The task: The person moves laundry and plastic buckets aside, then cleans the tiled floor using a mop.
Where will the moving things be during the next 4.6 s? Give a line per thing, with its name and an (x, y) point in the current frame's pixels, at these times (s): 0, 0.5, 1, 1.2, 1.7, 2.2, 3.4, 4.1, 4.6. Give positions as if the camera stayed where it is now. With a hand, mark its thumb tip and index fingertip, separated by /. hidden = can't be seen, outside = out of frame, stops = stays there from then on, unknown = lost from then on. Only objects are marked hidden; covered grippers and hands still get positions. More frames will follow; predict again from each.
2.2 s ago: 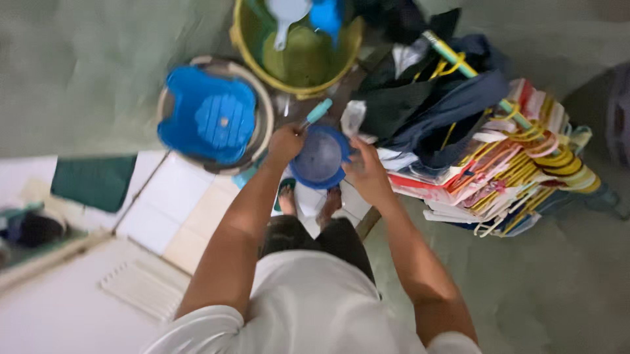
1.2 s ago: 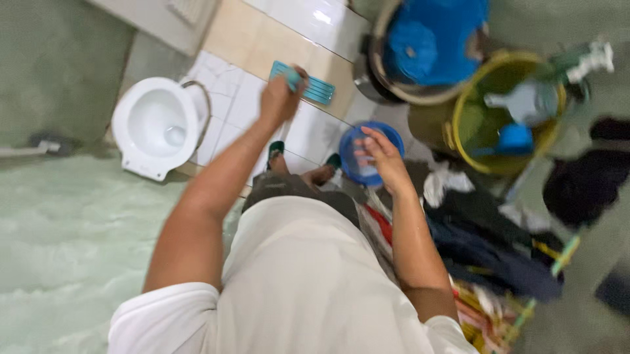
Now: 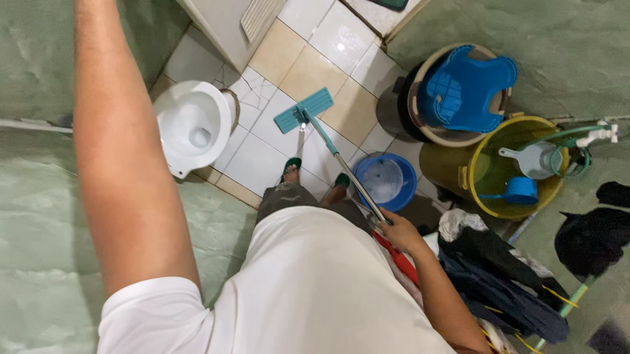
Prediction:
teal flat mop with metal handle: (335, 152) (351, 160) (347, 151) (333, 137) (261, 80) (232, 52) (155, 48) outside outside
bathroom door with vent and metal knob: (228, 25) (286, 60) (325, 51) outside stops
left hand: (288, 35)/(280, 3) (365, 67)/(354, 45) (365, 55)/(345, 35) (327, 112)/(323, 95) (266, 137)/(262, 126) (272, 108)/(265, 101) (208, 56)/(191, 58) (286, 29)/(264, 22) (303, 10)/outside
right hand: (377, 222)/(381, 207) (399, 231)/(398, 216) (400, 221)/(396, 209) (386, 199)/(383, 188) (320, 126)/(318, 120) (301, 88)/(297, 82) (207, 66)/(211, 66) (290, 29)/(289, 26) (307, 8)/(308, 2)

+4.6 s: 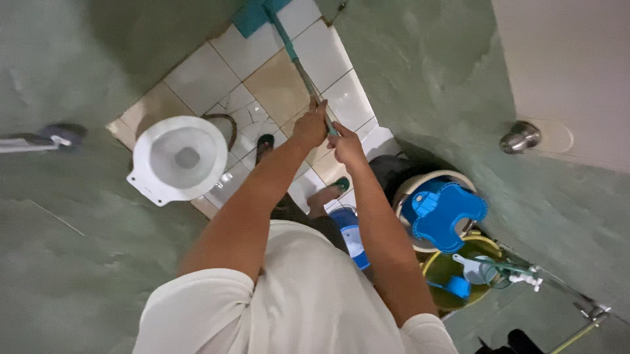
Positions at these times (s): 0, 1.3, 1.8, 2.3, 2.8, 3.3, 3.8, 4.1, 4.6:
teal flat mop with metal handle: (294, 59) (353, 119) (338, 105) (375, 158) (372, 160) (319, 117) (327, 187) (315, 181) (275, 145)
left hand: (327, 127)/(323, 101) (369, 186)/(378, 163) (354, 183)/(362, 161) (402, 233)/(414, 219) (401, 221)/(405, 205) (344, 204)/(342, 178) (376, 244)/(374, 236) (360, 237)/(359, 229) (317, 205)/(319, 182)
right hand: (332, 139)/(334, 125) (390, 189)/(390, 178) (364, 173)/(366, 160) (424, 234)/(421, 222) (419, 220)/(417, 210) (346, 167)/(346, 154) (383, 261)/(380, 243) (365, 244)/(363, 226) (328, 201)/(325, 182)

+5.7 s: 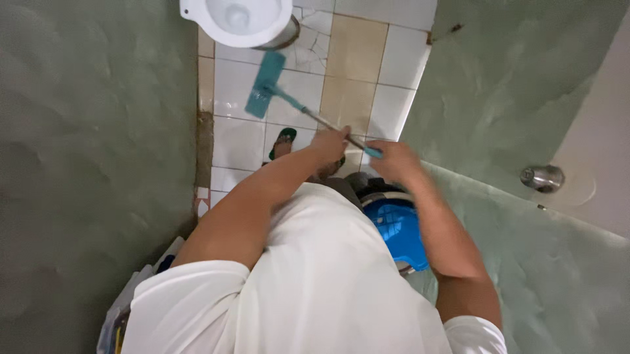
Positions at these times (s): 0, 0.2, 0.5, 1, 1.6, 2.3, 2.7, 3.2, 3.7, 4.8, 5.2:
teal flat mop with metal handle: (303, 109) (266, 104) (240, 97) (335, 121) (408, 140) (417, 25) (375, 1) outside (377, 35) outside outside
left hand: (344, 144)/(346, 132) (310, 138)/(308, 127) (288, 138)/(280, 117) (375, 174)/(377, 162) (400, 212)/(405, 199) (367, 139)/(366, 129) (349, 110)/(347, 101) (332, 96)/(328, 85) (356, 109)/(350, 100) (377, 59)/(370, 54) (380, 46)/(372, 40)
right hand: (373, 162)/(369, 143) (331, 153)/(326, 135) (300, 145)/(296, 130) (397, 185)/(399, 172) (405, 226)/(413, 218) (408, 103)/(417, 94) (372, 72)/(381, 64) (339, 56)/(351, 42) (417, 116)/(420, 101) outside outside

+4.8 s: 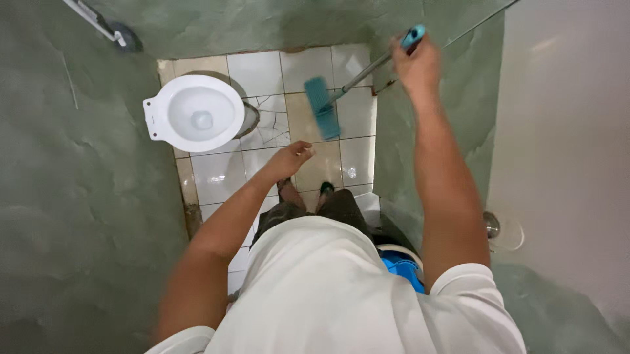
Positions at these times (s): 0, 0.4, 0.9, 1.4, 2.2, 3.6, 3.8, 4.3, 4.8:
teal flat mop with metal handle: (352, 83) (393, 44) (410, 13) (414, 15) (419, 37) stops
left hand: (313, 153)/(308, 146) (313, 141)/(307, 134) (334, 123)/(328, 118) (325, 128)/(318, 124) (297, 142)/(291, 136) (290, 83)/(260, 37) (290, 82)/(259, 37) (287, 86)/(256, 42) (285, 86)/(256, 42)
right hand: (395, 41)/(401, 45) outside outside outside (473, 9)/(466, 13) (305, 83)/(319, 43) stops

